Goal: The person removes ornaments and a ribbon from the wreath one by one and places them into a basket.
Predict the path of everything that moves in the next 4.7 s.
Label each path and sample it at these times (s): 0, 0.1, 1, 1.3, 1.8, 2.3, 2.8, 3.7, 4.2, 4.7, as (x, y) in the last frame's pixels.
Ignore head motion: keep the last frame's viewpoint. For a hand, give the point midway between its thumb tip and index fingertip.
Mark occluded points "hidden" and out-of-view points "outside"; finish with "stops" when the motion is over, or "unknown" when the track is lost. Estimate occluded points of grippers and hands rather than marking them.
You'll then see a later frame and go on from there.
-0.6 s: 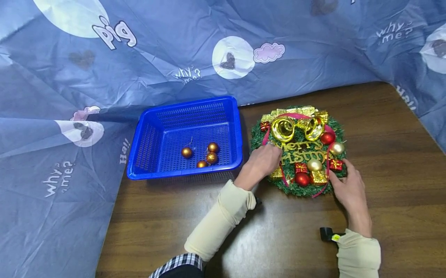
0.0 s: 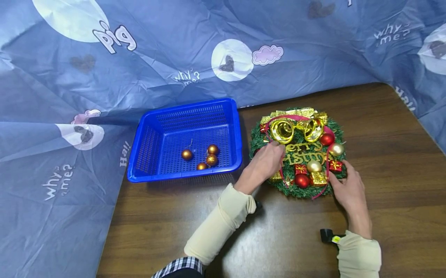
pink satin ribbon: (298, 117) (297, 117) (296, 118) (295, 118) (305, 120) (310, 119) (341, 112) (397, 115) (354, 125) (329, 128)

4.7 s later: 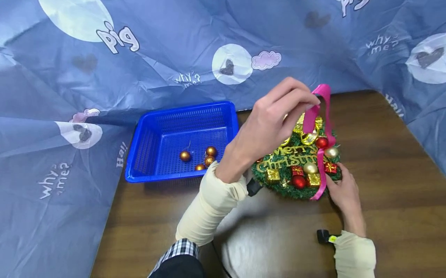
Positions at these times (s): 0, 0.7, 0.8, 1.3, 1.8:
pink satin ribbon: (328, 127) (294, 117) (287, 121) (261, 116) hidden
left hand: (308, 104) (257, 83) (245, 78) (200, 60) unknown

